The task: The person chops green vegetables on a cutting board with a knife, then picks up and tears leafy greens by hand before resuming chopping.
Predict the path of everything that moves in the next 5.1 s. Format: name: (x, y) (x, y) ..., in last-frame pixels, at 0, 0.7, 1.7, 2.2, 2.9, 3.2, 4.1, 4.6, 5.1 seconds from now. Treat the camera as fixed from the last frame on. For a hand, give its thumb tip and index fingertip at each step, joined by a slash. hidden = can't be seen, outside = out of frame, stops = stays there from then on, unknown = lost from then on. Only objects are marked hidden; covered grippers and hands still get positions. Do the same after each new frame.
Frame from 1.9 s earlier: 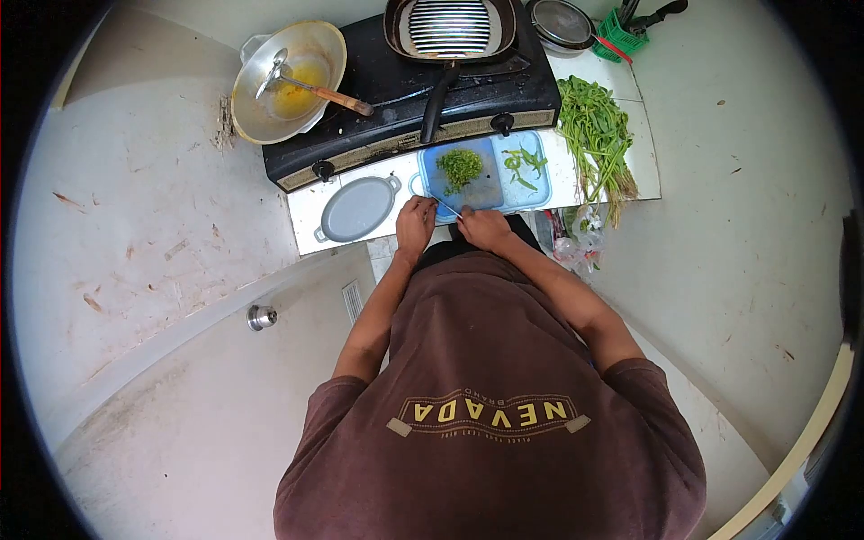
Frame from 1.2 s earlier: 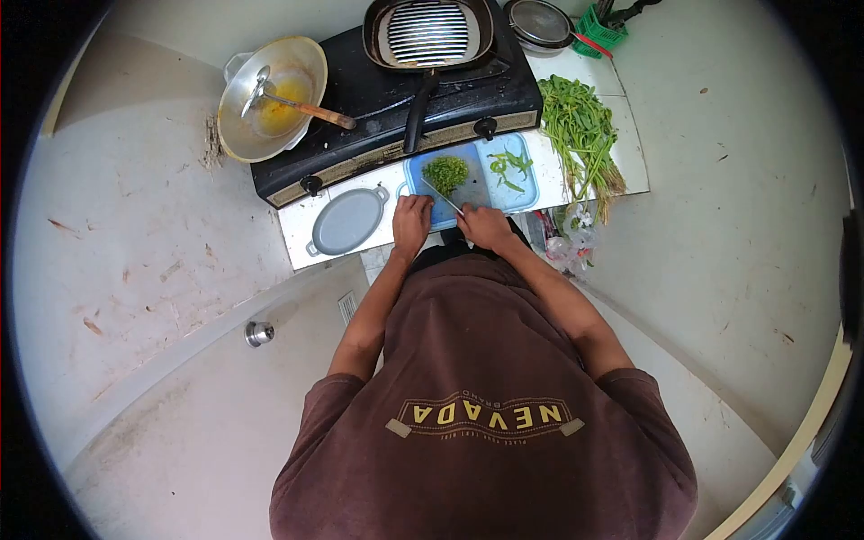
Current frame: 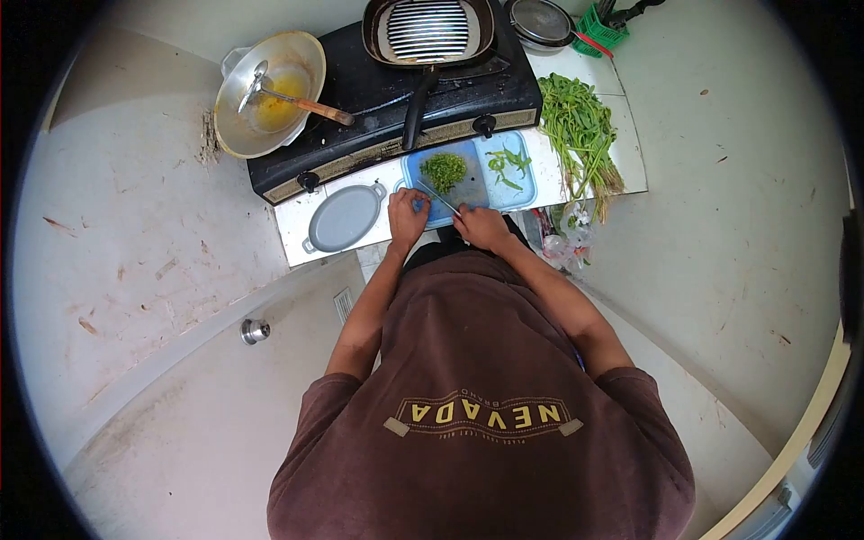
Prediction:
left hand: (426, 202)/(424, 199) (427, 200)/(412, 195) (427, 200)/(406, 198) (427, 201)/(406, 198) (426, 201)/(406, 198) (425, 200)/(406, 198) (424, 201)/(407, 197) (428, 201)/(427, 176) (443, 205)/(454, 183)
right hand: (454, 218)/(466, 216) (451, 216)/(463, 213) (452, 217)/(464, 214) (450, 220)/(463, 217) (452, 217)/(465, 214) (449, 220)/(461, 216) (449, 219)/(460, 215) (459, 205)/(469, 201) (470, 205)/(481, 200)

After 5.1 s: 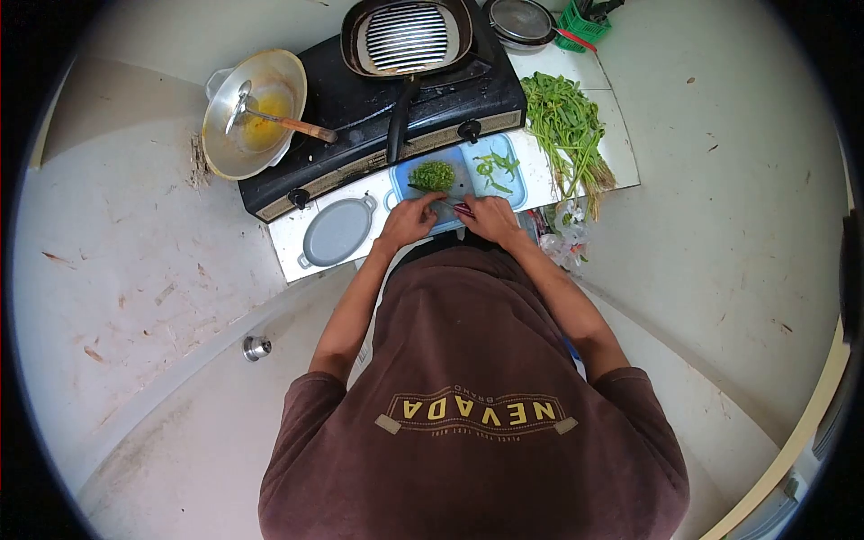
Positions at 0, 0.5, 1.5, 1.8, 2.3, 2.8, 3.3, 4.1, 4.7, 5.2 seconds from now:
red-handled kitchen knife: (451, 205) (506, 205) (556, 200) (549, 155) (537, 140) (537, 146) (529, 153) (532, 148) (538, 140) (530, 145)
small bunch of green stalks: hidden (492, 165) (500, 160) (506, 163) (516, 165) (502, 161) (495, 162) (501, 161) (515, 164) (513, 165)
left hand: (432, 214)/(442, 191) (452, 184)/(456, 166) (504, 161)/(503, 160) (508, 164)/(509, 163) (514, 166)/(514, 165) (503, 163)/(508, 158) (492, 164)/(496, 158) (498, 161)/(500, 158) (505, 165)/(508, 155) (512, 169)/(514, 151)
right hand: (459, 212)/(470, 206) (504, 214)/(514, 216) (552, 213)/(554, 221) (536, 173)/(543, 177) (523, 165)/(531, 160) (522, 168)/(532, 166) (526, 176)/(528, 172) (526, 172)/(528, 163) (528, 166)/(531, 158) (519, 166)/(523, 158)

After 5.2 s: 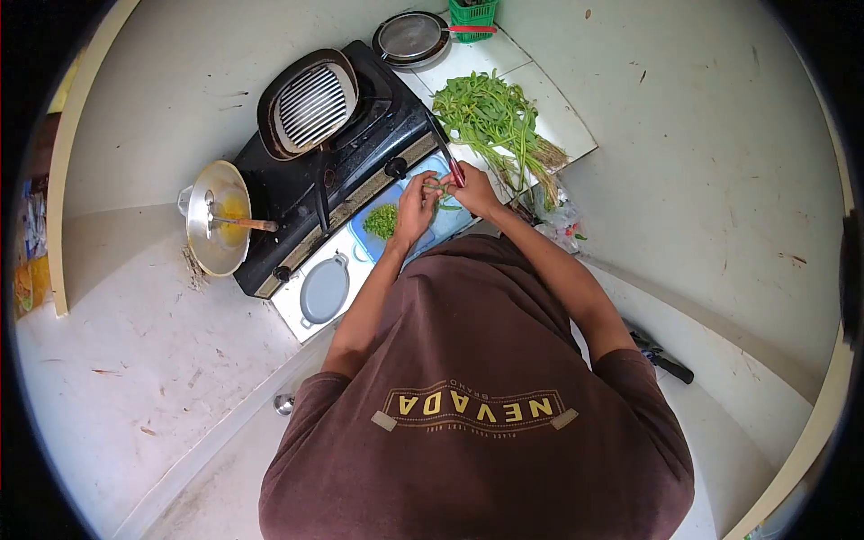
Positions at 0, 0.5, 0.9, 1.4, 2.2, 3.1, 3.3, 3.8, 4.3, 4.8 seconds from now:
red-handled kitchen knife: (451, 161) (450, 158) (449, 157) (453, 155) (460, 209) (406, 248) (407, 253) (408, 249) (396, 254) (405, 254)
small bunch of green stalks: (437, 188) (438, 187) (438, 190) (438, 193) (377, 232) (373, 265) stops
left hand: (438, 192)/(435, 174) (441, 195)/(441, 172) (449, 196)/(445, 179) (447, 198)/(446, 185) (386, 230)/(385, 228) (378, 260)/(376, 256) stops
right hand: (447, 185)/(450, 176) (446, 189)/(450, 180) (445, 187)/(448, 177) (448, 185)/(451, 175) (453, 227)/(466, 228) (417, 254)/(425, 245) (415, 259)/(425, 249) (417, 256)/(427, 250) (405, 260)/(414, 253) (414, 262)/(423, 252)

